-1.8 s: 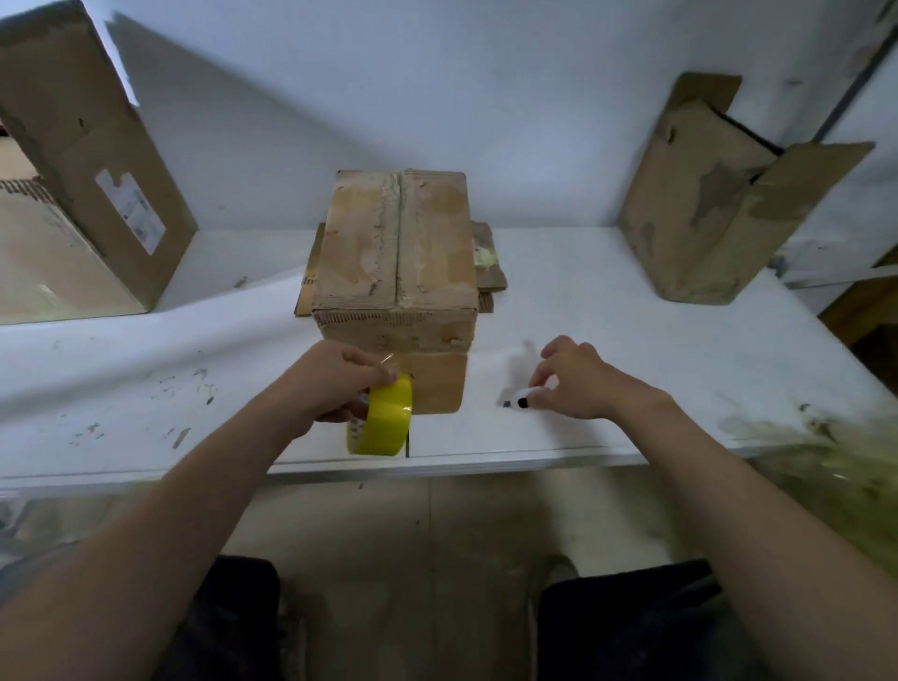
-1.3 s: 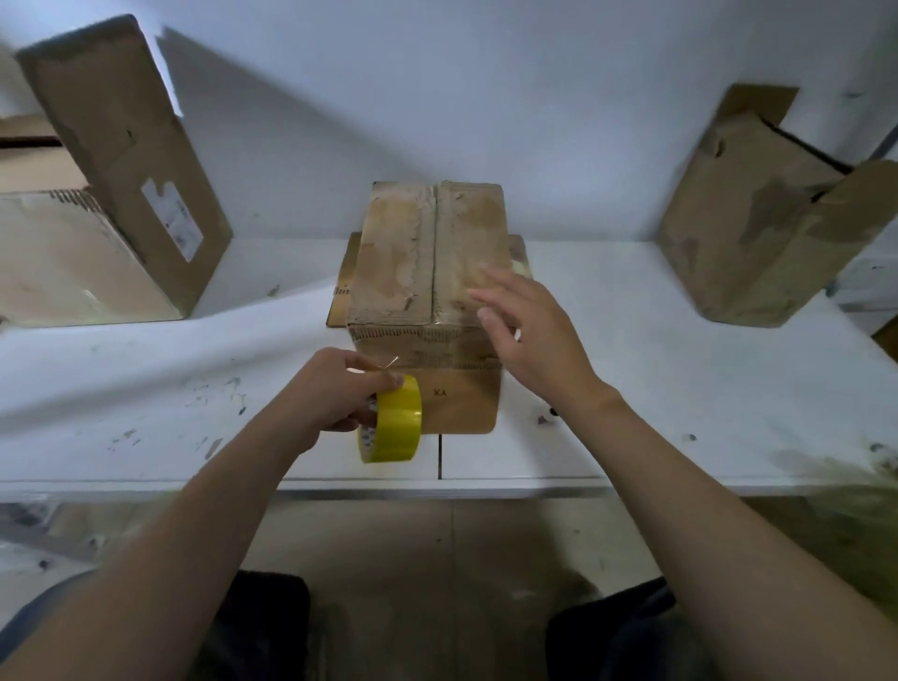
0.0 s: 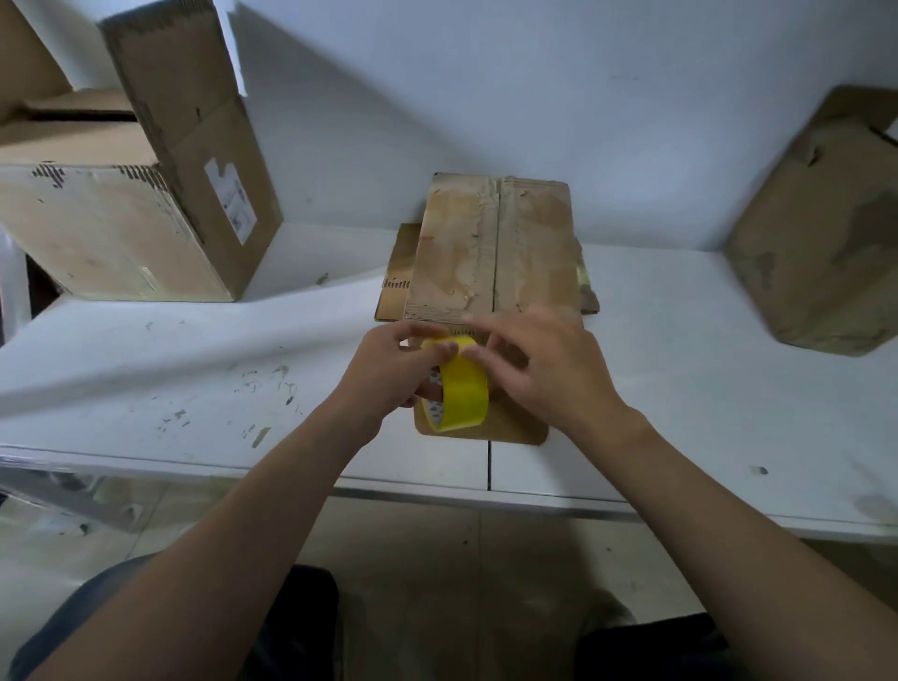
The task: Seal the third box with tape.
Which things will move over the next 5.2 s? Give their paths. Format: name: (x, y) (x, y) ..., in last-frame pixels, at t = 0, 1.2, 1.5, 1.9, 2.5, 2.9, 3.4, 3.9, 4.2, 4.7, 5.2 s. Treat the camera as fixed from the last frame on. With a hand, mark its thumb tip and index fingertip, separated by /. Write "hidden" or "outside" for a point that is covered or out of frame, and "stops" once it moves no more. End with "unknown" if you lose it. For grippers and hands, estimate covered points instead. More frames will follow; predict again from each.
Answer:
small worn cardboard box: (491, 281) (491, 281) (491, 281) (491, 281) (491, 281) (491, 281) (491, 281) (493, 282) (497, 287) (486, 310) (485, 306)
yellow tape roll: (455, 383) (579, 349) (637, 342) (639, 344) (635, 343) (615, 331) (608, 336) (606, 337) (615, 347) (615, 363) (618, 360)
left hand: (452, 340)/(449, 330) (456, 308)/(459, 315) (409, 287)/(413, 300) (406, 293)/(408, 300) (389, 305)/(390, 312) (387, 297)/(391, 304) (393, 296)/(397, 298) (414, 299)/(400, 293) (402, 292)/(393, 290) (363, 297)/(368, 280) (593, 377)/(560, 319)
right hand: (467, 349)/(465, 312) (560, 370)/(541, 336) (604, 368)/(588, 338) (617, 373)/(597, 344) (612, 369)/(599, 345) (598, 357)/(584, 336) (587, 361)/(576, 334) (580, 362)/(575, 337) (588, 373)/(584, 346) (584, 385)/(579, 355) (585, 383)/(579, 355)

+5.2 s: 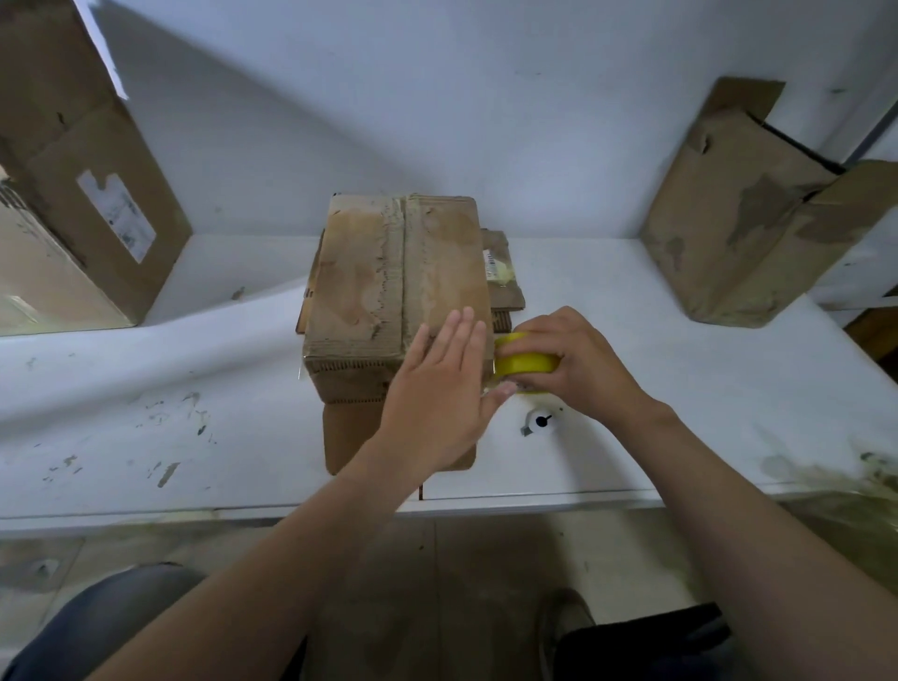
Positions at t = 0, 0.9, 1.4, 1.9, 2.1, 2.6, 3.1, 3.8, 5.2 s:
small worn cardboard box: (401, 312) (399, 311) (399, 311) (399, 311) (399, 311) (401, 309) (403, 302) (393, 290) (391, 292)
yellow tape roll: (528, 358) (534, 360) (534, 360) (534, 360) (534, 360) (534, 360) (534, 360) (444, 399) (407, 408)
left hand: (509, 376)/(477, 320) (369, 303)/(341, 270) (342, 300)/(336, 270) (398, 360)/(337, 273) (395, 370)/(336, 277) (350, 326)/(305, 320) (346, 313)/(278, 303) (409, 353)/(409, 326) (384, 365)/(372, 323)
right hand: (507, 381)/(498, 354) (403, 300)/(402, 279) (443, 302)/(450, 272) (403, 354)/(417, 294) (406, 365)/(418, 294) (403, 360)/(421, 292) (426, 344)/(442, 276) (435, 380)/(443, 389) (391, 381)/(415, 396)

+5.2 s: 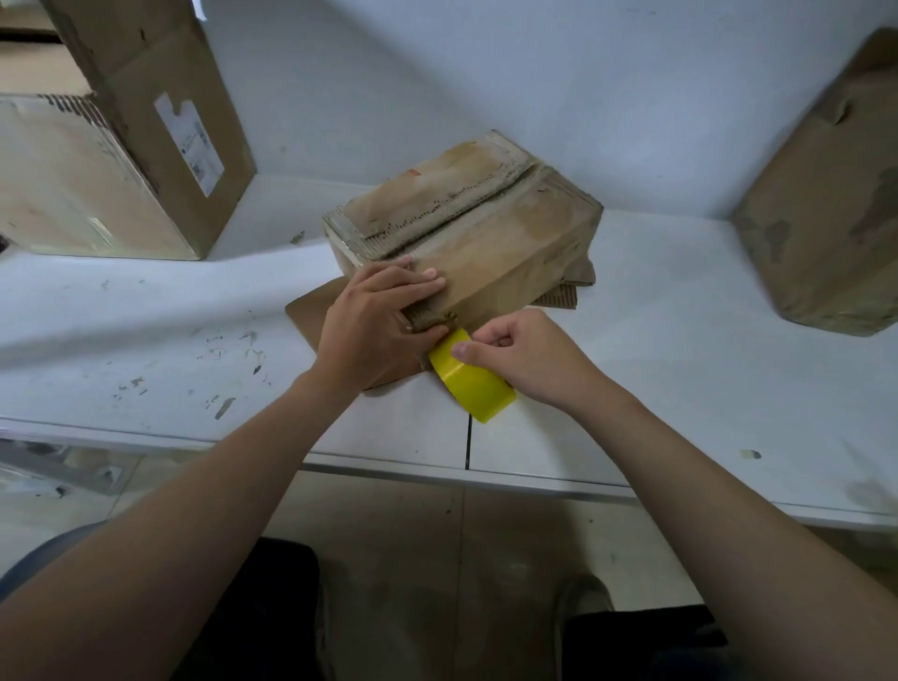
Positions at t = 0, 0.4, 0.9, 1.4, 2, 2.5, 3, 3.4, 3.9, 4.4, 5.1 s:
yellow tape roll: (473, 375) (455, 381) (467, 387) (460, 384) (458, 381) (466, 380) (471, 384) (470, 386) (479, 398) (487, 406) (484, 417)
small white box cutter: (596, 409) (596, 409) (596, 409) (596, 409) (596, 409) (596, 409) (600, 395) (484, 301) (450, 326) (463, 333) (508, 334)
left hand: (443, 327)/(436, 281) (426, 330)/(426, 279) (392, 334)/(404, 269) (438, 314)/(415, 285) (399, 322)/(374, 311) (450, 347)/(438, 357) (458, 351)/(440, 351) (458, 355)/(436, 346) (453, 361)/(443, 353) (464, 368)/(451, 363) (467, 373)/(463, 370)
right hand: (453, 344)/(473, 363) (439, 337)/(460, 365) (457, 337)/(479, 370) (450, 333)/(473, 366) (461, 350)/(476, 359) (592, 389)/(581, 383) (594, 399)/(611, 393) (481, 312)/(481, 297) (447, 336)/(432, 326) (449, 346)/(435, 343) (506, 350)/(497, 348)

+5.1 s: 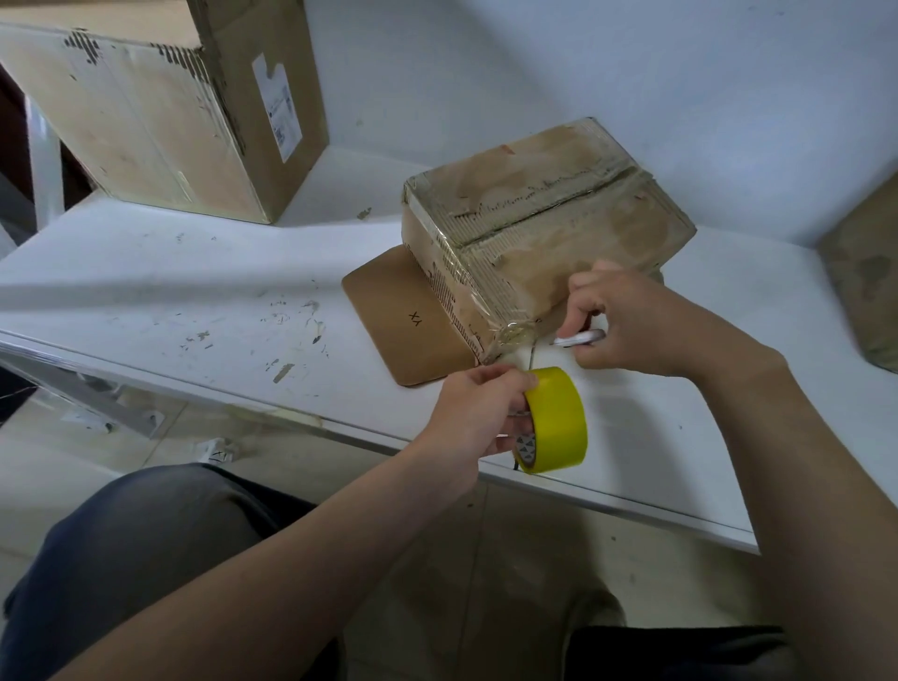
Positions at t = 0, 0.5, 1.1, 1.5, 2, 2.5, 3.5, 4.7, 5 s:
small worn cardboard box: (537, 244) (537, 244) (537, 244) (537, 244) (529, 244) (532, 243) (530, 241) (579, 253) (582, 240)
yellow tape roll: (549, 420) (550, 425) (543, 428) (476, 407) (449, 386) (446, 382) (440, 382) (511, 341) (521, 338)
small white box cutter: (579, 338) (578, 343) (590, 382) stops
left hand: (534, 373)/(527, 368) (540, 380)/(525, 367) (529, 382)/(519, 371) (482, 362)/(478, 341) (455, 346)/(452, 328) (450, 341)/(447, 319) (444, 340)/(439, 320) (512, 315)/(489, 280) (533, 313)/(500, 281)
right hand: (577, 354)/(570, 352) (576, 358)/(568, 346) (585, 380)/(580, 378) (556, 316)/(552, 306) (497, 319)/(485, 271) (533, 325)/(526, 278) (474, 311)/(483, 259) (677, 370)/(675, 358) (665, 248)/(686, 206)

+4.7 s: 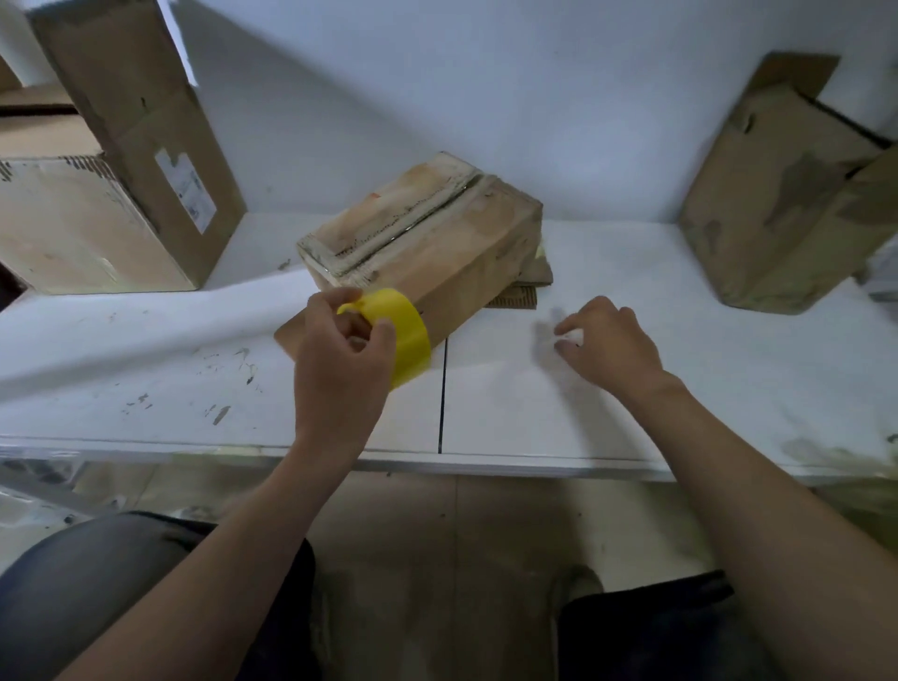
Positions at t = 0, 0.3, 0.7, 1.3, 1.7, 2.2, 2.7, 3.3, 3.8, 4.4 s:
small worn cardboard box: (424, 258) (426, 249) (418, 245) (340, 286) (349, 283) (359, 290) (375, 297) (417, 295) stops
yellow tape roll: (389, 337) (402, 334) (352, 325) (312, 363) (350, 370) (331, 359) (256, 352) (306, 279) (308, 299) (317, 324)
left hand: (384, 316)/(360, 292) (407, 312)/(376, 292) (359, 306)/(325, 290) (310, 336)/(279, 315) (320, 339)/(303, 328) (306, 337)/(284, 326) (304, 350)/(231, 316) (337, 292)/(293, 251) (334, 306)/(298, 274) (326, 291)/(312, 262)
right hand: (559, 340)/(559, 332) (518, 244)/(530, 209) (504, 221)/(516, 197) (472, 270)/(461, 266) (450, 231)/(460, 209) (423, 251)/(453, 226) (436, 301)/(456, 276) (463, 296)/(467, 270) (408, 328)/(410, 313) (400, 375)/(404, 296)

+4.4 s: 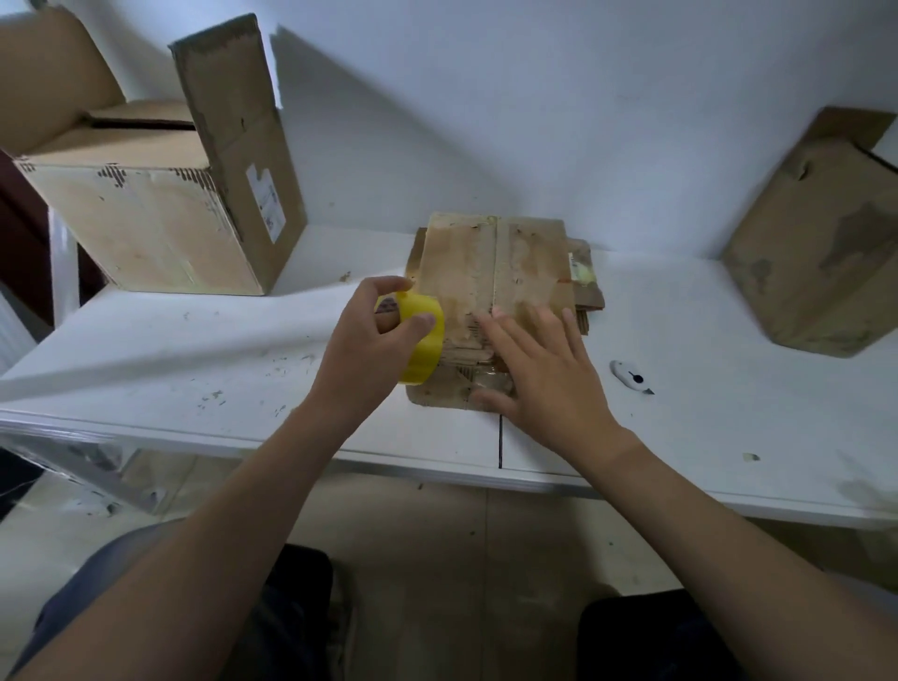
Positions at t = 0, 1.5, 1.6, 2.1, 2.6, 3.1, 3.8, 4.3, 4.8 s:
yellow tape roll: (411, 337) (576, 359) (597, 359) (623, 378) (664, 371) (629, 373) (617, 380) (610, 377) (608, 372)
left hand: (424, 307)/(411, 279) (432, 298)/(438, 307) (417, 301)/(421, 307) (434, 326)/(440, 333) (387, 331)/(387, 335) (379, 342)/(383, 352) (401, 341)/(406, 346) (559, 390)/(551, 340) (527, 344)/(489, 302)
right hand: (474, 390)/(484, 315) (560, 384)/(551, 333) (583, 386)/(571, 349) (605, 404)/(595, 365) (644, 401)/(636, 370) (611, 399)/(603, 374) (596, 398)/(593, 374) (585, 394)/(584, 370) (589, 391)/(580, 365)

